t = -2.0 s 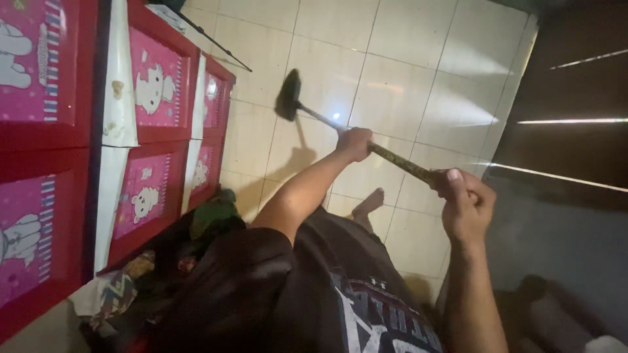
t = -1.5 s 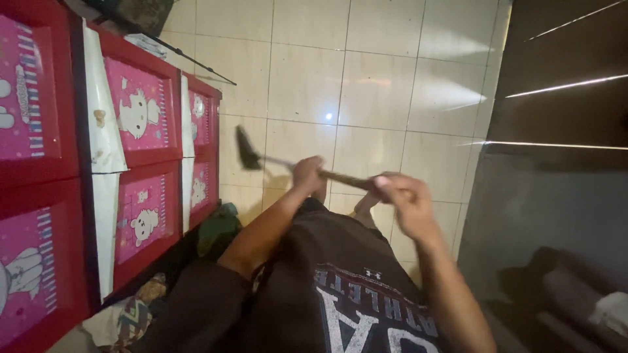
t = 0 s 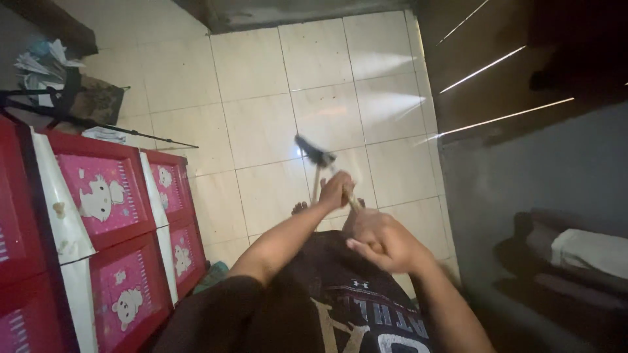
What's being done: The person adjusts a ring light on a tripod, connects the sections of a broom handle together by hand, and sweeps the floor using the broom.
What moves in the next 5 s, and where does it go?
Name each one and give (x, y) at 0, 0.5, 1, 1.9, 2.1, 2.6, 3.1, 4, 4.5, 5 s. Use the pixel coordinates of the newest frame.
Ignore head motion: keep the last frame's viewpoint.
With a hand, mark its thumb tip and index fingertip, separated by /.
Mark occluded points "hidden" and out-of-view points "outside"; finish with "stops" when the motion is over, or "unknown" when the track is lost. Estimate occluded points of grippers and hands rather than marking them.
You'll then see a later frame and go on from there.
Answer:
broom with yellow patterned handle: (345, 191) (336, 221) (339, 180) (339, 191) (328, 188) (351, 187) (363, 186) (354, 197) (316, 204) (272, 210)
left hand: (353, 188)/(348, 185) (337, 226)/(336, 223) (354, 181)/(348, 182) (341, 191)/(341, 191) (341, 188)/(339, 186) (354, 189)/(354, 185) (360, 194)/(355, 192) (360, 198)/(352, 195) (321, 201)/(319, 200) (282, 206)/(280, 210)
right hand: (352, 243)/(372, 249) (460, 251)/(449, 266) (384, 212)/(381, 224) (411, 259)/(412, 267) (347, 249)/(363, 251) (389, 271)/(400, 276) (457, 235)/(450, 237) (499, 258)/(489, 231) (349, 209)/(354, 224) (318, 182)/(316, 185)

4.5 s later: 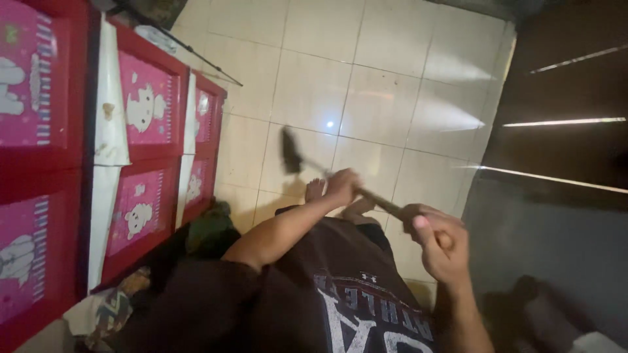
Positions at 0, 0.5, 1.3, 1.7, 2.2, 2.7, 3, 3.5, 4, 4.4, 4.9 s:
broom with yellow patterned handle: (359, 190) (313, 180) (299, 154) (365, 164) (335, 135) (330, 160) (362, 169) (347, 165) (385, 177) (395, 185) (403, 176)
left hand: (356, 187)/(355, 185) (319, 178)/(315, 180) (319, 164)/(316, 159) (369, 166)/(365, 167) (338, 134)/(333, 128) (330, 162)/(328, 159) (360, 172)/(355, 170) (343, 161)/(343, 157) (377, 173)/(366, 176) (387, 184)/(380, 184) (393, 178)/(389, 175)
right hand: (413, 216)/(408, 231) (382, 174)/(377, 175) (360, 162)/(355, 169) (466, 234)/(458, 225) (417, 158)/(401, 162) (407, 180)/(397, 182) (392, 222)/(400, 244) (403, 207)/(401, 226) (454, 263)/(460, 281) (412, 236)/(426, 256) (519, 264)/(495, 268)

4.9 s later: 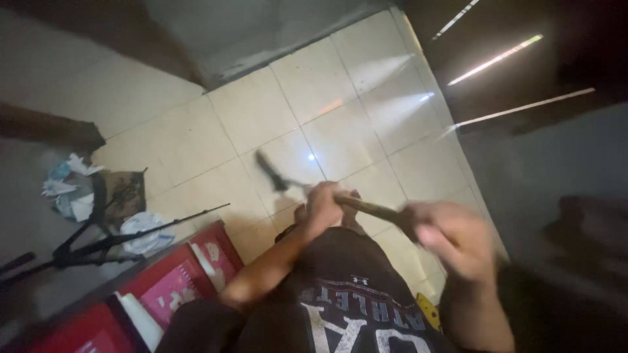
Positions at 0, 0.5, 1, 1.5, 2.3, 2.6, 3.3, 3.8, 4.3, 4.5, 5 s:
broom with yellow patterned handle: (338, 198) (339, 173) (272, 195) (342, 151) (340, 147) (332, 173) (391, 141) (315, 202) (405, 181) (417, 228) (411, 203)
left hand: (347, 196)/(343, 195) (348, 179)/(346, 173) (281, 196)/(276, 197) (357, 151)/(351, 157) (340, 148)/(346, 145) (338, 187)/(336, 170) (392, 135)/(392, 136) (304, 207)/(297, 204) (396, 185)/(400, 178) (383, 236)/(389, 231) (389, 206)/(388, 201)
right hand: (424, 233)/(422, 242) (342, 220)/(361, 228) (326, 179)/(325, 192) (341, 212)/(363, 216) (389, 159)/(388, 173) (450, 205)/(448, 220) (403, 173)/(420, 186) (399, 182)/(382, 204) (414, 208)/(416, 227) (502, 328)/(492, 346) (432, 246)/(428, 263)

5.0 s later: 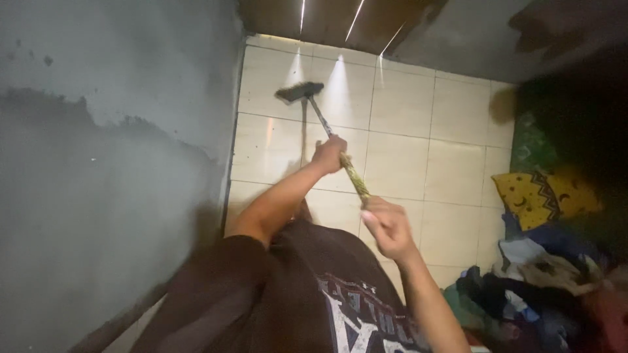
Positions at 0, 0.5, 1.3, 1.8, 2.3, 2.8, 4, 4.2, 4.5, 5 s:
broom with yellow patterned handle: (343, 159) (299, 180) (350, 185) (338, 197) (348, 186) (331, 167) (422, 281) (409, 264) (361, 191) (433, 293)
left hand: (348, 160)/(343, 156) (296, 184)/(294, 172) (346, 190)/(345, 188) (336, 200)/(329, 201) (351, 190)/(336, 191) (325, 174)/(324, 167) (399, 289)/(398, 281) (395, 278)/(395, 277) (346, 195)/(347, 188) (415, 299)/(413, 290)
right hand: (363, 212)/(377, 225) (310, 228)/(325, 234) (368, 219)/(370, 231) (376, 216)/(374, 232) (396, 223)/(390, 241) (366, 208)/(367, 219) outside (432, 292)/(423, 287) (400, 250)/(394, 246) outside/(480, 347)

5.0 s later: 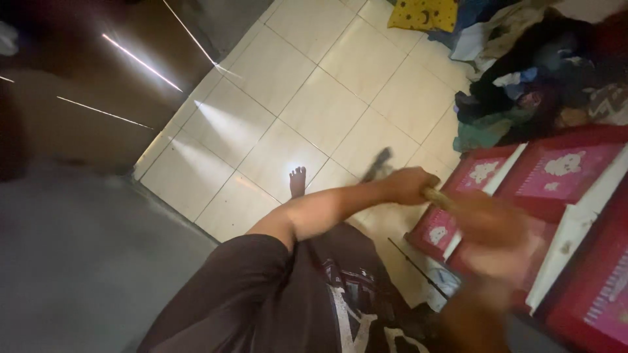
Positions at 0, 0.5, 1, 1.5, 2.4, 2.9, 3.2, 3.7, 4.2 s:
broom with yellow patterned handle: (428, 192) (328, 150) (420, 167) (292, 136) (268, 103) (288, 77) (301, 58) (272, 69) (292, 114)
left hand: (433, 199)/(427, 192) (332, 151)/(326, 148) (431, 176)/(421, 168) (298, 132)/(293, 123) (272, 101)/(271, 94) (354, 53)/(353, 51) (328, 57)/(328, 54) (278, 53)/(278, 44) (301, 106)/(297, 99)
right hand: (493, 243)/(482, 220) (387, 176)/(384, 182) (457, 200)/(441, 188) (338, 143)/(328, 149) (295, 128)/(302, 128) (311, 79)/(324, 76) (292, 121)/(297, 118) (305, 83)/(320, 73) (321, 148)/(332, 141)

